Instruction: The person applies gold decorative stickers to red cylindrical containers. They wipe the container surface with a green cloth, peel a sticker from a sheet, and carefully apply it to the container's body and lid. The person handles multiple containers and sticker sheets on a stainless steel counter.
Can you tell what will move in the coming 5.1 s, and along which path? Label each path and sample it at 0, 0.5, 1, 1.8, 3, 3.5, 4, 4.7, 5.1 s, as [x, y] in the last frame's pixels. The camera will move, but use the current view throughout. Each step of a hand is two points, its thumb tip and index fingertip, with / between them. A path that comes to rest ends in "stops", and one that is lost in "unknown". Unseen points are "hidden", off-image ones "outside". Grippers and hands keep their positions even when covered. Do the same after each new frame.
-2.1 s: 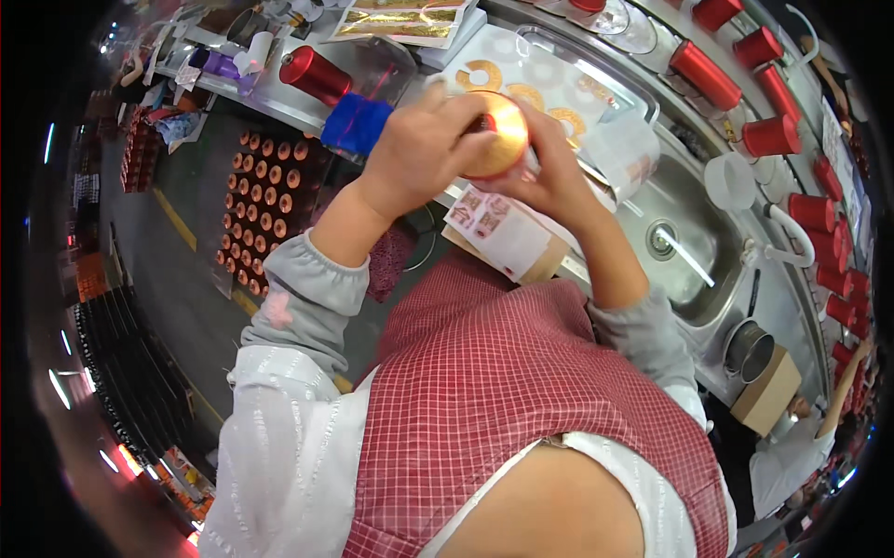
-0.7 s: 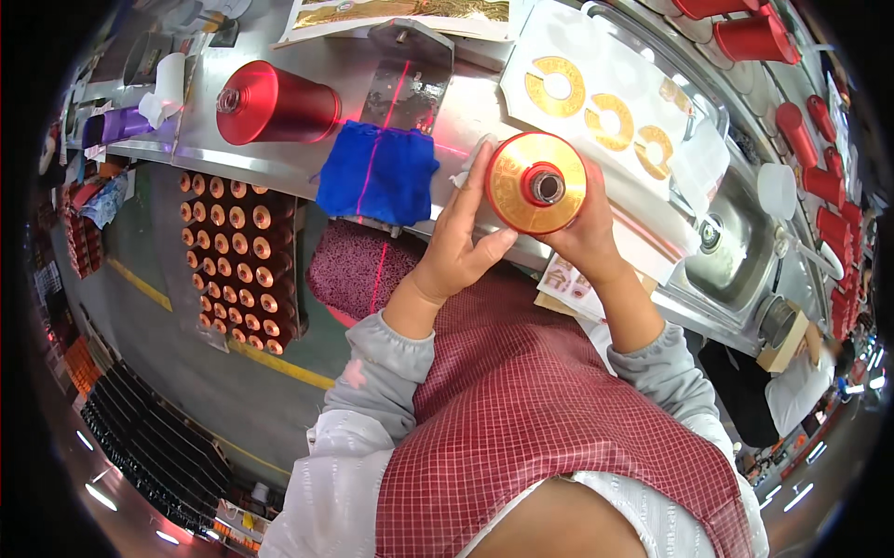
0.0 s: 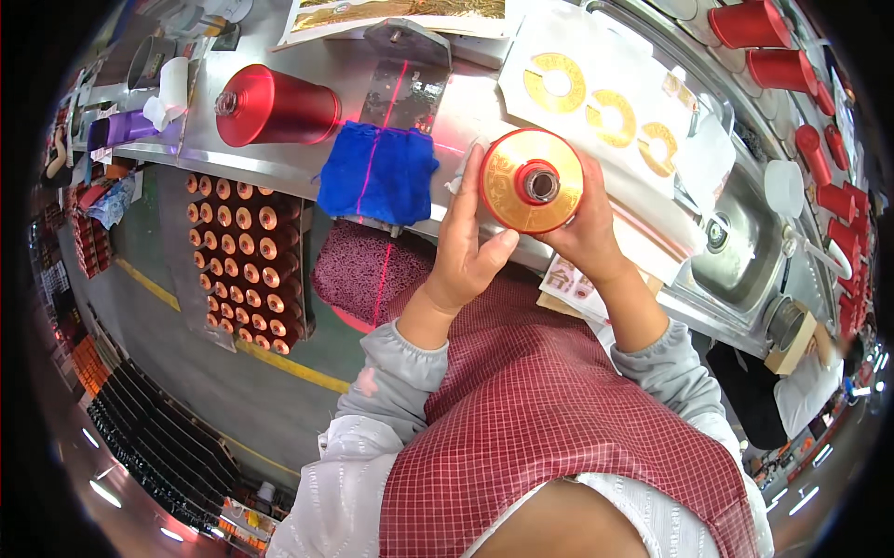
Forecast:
red cylindrical bottle: [529, 181] [530, 180] [528, 180] [528, 178] [555, 193] [555, 193] [536, 172] [778, 102] [744, 70]
gold ring sticker: [532, 180] [533, 179] [537, 181] [534, 183] [562, 162] [595, 109] [316, 152] outside outside
green scraper card: hidden hidden hidden hidden [638, 193] [618, 187] hidden hidden [757, 126]
left hand: [512, 230]/[475, 148] [513, 229]/[476, 148] [501, 222]/[480, 148] [507, 222]/[481, 163] [545, 175]/[531, 163] [576, 69]/[572, 65] [194, 125]/[206, 123] unknown
right hand: [520, 225]/[558, 144] [522, 222]/[559, 144] [520, 221]/[558, 145] [518, 227]/[557, 146] [593, 196]/[597, 164] [563, 219]/[583, 137] [508, 189]/[530, 158] [818, 153]/[808, 146] [778, 111]/[770, 106]

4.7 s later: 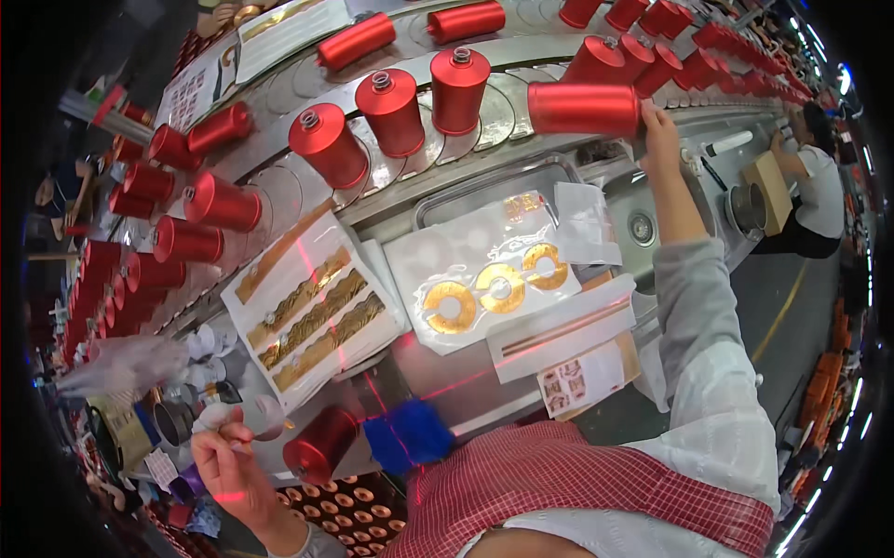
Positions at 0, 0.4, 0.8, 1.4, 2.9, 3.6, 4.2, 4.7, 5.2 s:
red cylindrical bottle: [584, 109] [546, 94] [556, 77] hidden hidden hidden hidden hidden hidden
red cylindrical bottle: [321, 444] [321, 444] [321, 444] [321, 444] [321, 444] [313, 447] [306, 440] [281, 429] [292, 445]
gold ring sticker: [261, 423] [257, 409] [253, 396] [246, 372] [290, 455] [641, 199] hidden hidden hidden
green scraper card: hidden [593, 124] [571, 128] [467, 156] hidden hidden hidden hidden hidden
left hand: [222, 447]/[225, 448] [244, 420]/[247, 422] [241, 413]/[243, 415] [199, 360]/[202, 347] [239, 447]/[245, 435] [279, 457]/[254, 437] [336, 442]/[269, 442] [241, 436]/[249, 405] [299, 441]/[254, 440]
right hand: [644, 101]/[633, 103] [594, 90]/[586, 93] [602, 92]/[601, 89] [460, 181]/[430, 146] [307, 451]/[297, 466] [646, 206]/[651, 205] [667, 210]/[657, 206] [666, 191]/[659, 184] [656, 201]/[653, 194]

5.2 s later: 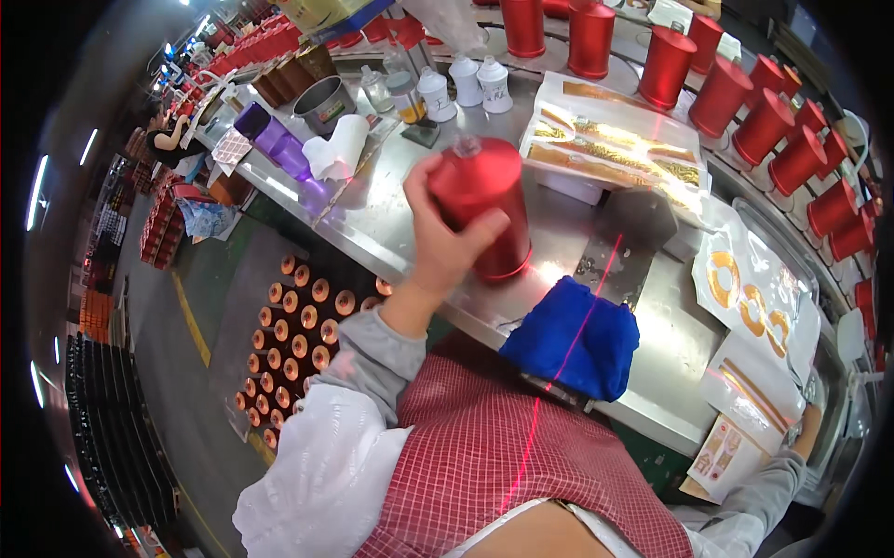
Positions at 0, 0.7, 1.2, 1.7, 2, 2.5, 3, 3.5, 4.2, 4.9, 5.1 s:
red cylindrical bottle: [483, 206] [502, 216] [508, 238] [519, 250] [487, 244] [487, 244] [487, 244] [500, 234] stops
gold ring sticker: hidden [820, 284] [614, 171] [529, 189] [520, 191] [478, 234] [532, 212] [517, 239] stops
green scraper card: hidden [821, 326] [628, 249] hidden hidden hidden hidden [570, 220] hidden hidden hidden
left hand: [497, 213]/[439, 158] [501, 255]/[490, 171] [538, 290]/[488, 205] [529, 297]/[497, 199] [507, 254]/[467, 162] [484, 194]/[492, 210] [450, 147]/[503, 152] [486, 250]/[499, 185] [486, 251]/[496, 180] [486, 248]/[496, 178] [480, 244]/[494, 176]
right hand: [813, 404]/[811, 400] [831, 299]/[831, 282] [636, 181]/[621, 156] [567, 207]/[553, 222] [542, 214]/[538, 227] [511, 243]/[512, 227] [540, 234]/[539, 227] [548, 246]/[561, 259] [537, 242]/[550, 233] [543, 235]/[549, 226] [546, 237]/[551, 221]

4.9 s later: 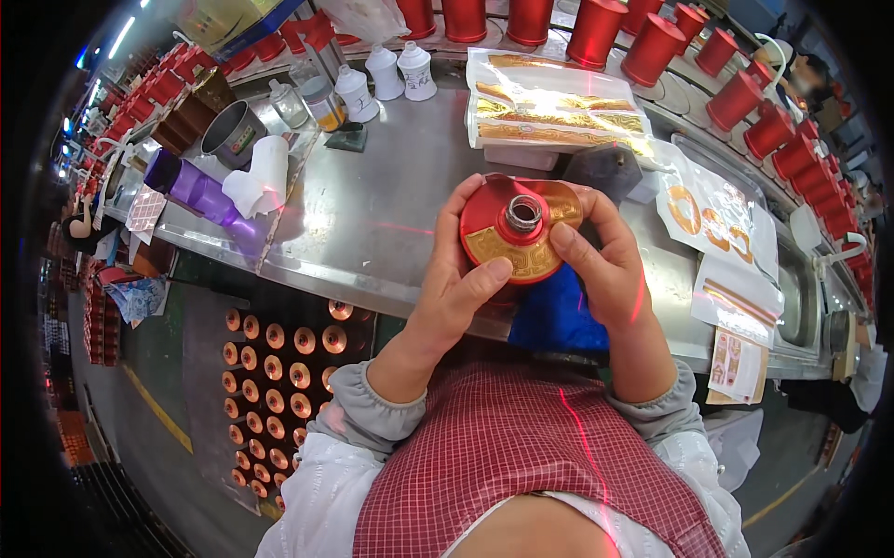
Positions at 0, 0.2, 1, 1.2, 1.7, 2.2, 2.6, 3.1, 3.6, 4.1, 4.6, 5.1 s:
left hand: [510, 261]/[478, 177] [502, 259]/[477, 176] [505, 253]/[486, 177] [507, 255]/[489, 177] [506, 253]/[496, 184] [483, 228]/[482, 186] [536, 299]/[523, 268] [531, 299]/[540, 287] [530, 285]/[538, 274] [547, 293]/[546, 283] [547, 266]/[473, 197] [536, 259]/[467, 180]
right hand: [556, 230]/[552, 218] [558, 232]/[552, 212] [549, 247]/[552, 207] [548, 249]/[552, 208] [548, 250]/[553, 209] [549, 247]/[556, 208] [555, 233]/[553, 210] [552, 234]/[557, 216] [553, 229]/[555, 213] [568, 220]/[549, 185] [559, 232]/[559, 207] [557, 203]/[551, 190]

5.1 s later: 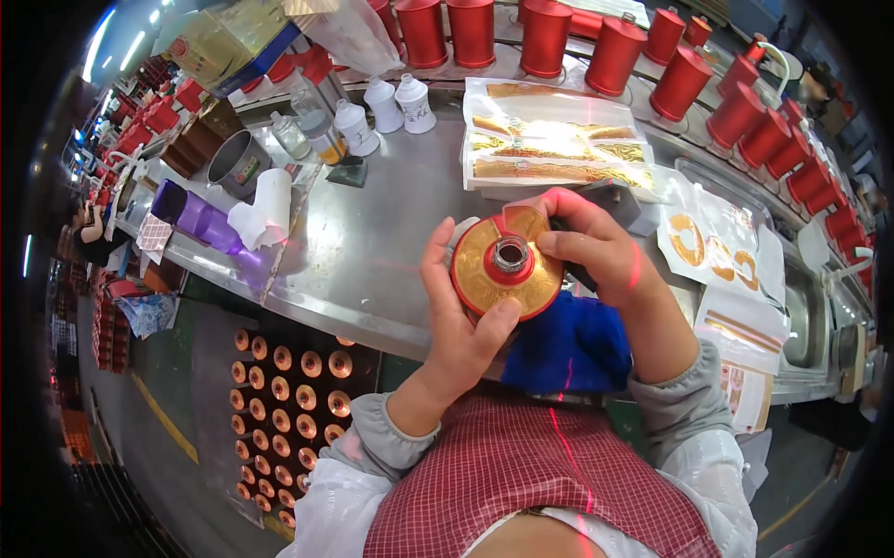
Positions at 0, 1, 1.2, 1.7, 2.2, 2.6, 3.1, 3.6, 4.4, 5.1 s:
red cylindrical bottle: [507, 271] [486, 271] [486, 271] [486, 274] [486, 276] [488, 273] [487, 277] [487, 274] [486, 277] [490, 282]
gold ring sticker: [507, 265] [487, 258] [487, 258] [487, 264] [487, 264] [489, 264] [487, 264] [487, 263] [488, 265] [493, 269]
green scraper card: [578, 273] [558, 292] hidden hidden hidden hidden hidden hidden hidden [595, 238]
left hand: [515, 301]/[449, 220] [438, 241]/[444, 183] [431, 244]/[433, 192] [491, 297]/[447, 218] [488, 297]/[449, 221] [486, 297]/[454, 223] [489, 328]/[448, 270] [518, 343]/[513, 327] [479, 322]/[425, 246] [475, 324]/[413, 222]
right hand: [538, 242]/[534, 228] [538, 303]/[538, 236] [526, 329]/[539, 252] [527, 326]/[530, 262] [533, 321]/[535, 260] [503, 302]/[518, 237] [532, 277]/[520, 237] [539, 274]/[516, 238] [515, 285]/[517, 239] [587, 257]/[577, 211]

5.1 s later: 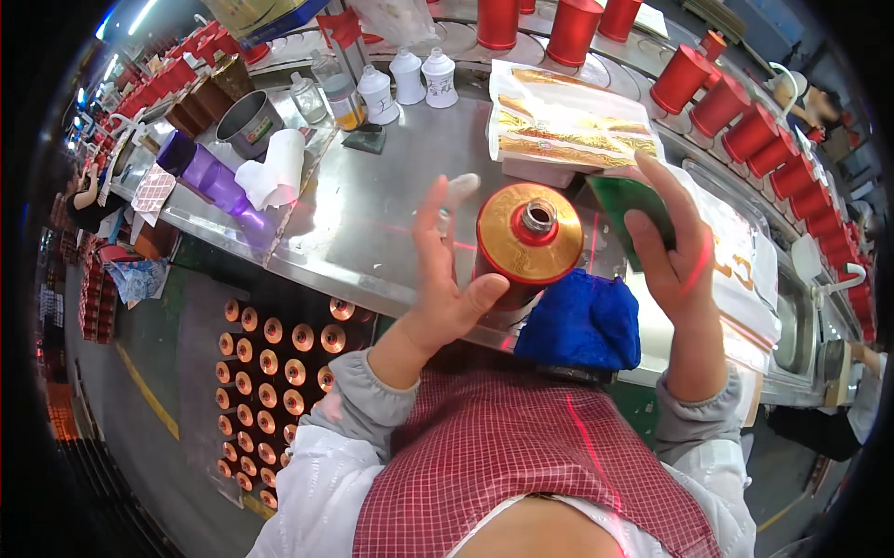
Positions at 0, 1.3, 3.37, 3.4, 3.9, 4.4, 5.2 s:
red cylindrical bottle: [527, 244] [533, 245] [533, 242] [534, 240] [541, 249] [534, 239] [546, 230]
gold ring sticker: [531, 232] [537, 237] [538, 235] [540, 231] [546, 242] [540, 228] [551, 221]
green scraper card: [629, 212] [593, 287] [569, 185] [581, 160] [573, 178] [569, 167] [587, 163]
left hand: [511, 283]/[452, 181] [546, 299]/[485, 177] [532, 266]/[521, 191] [533, 267]/[522, 192] [534, 269]/[532, 194] [526, 249]/[519, 194] [544, 243]/[526, 183]
right hand: [618, 230]/[616, 185] [597, 289]/[596, 261] [566, 168]/[566, 138] [571, 165]/[571, 136] [573, 158]/[574, 136] [568, 164]/[566, 139] [581, 159]/[575, 137]

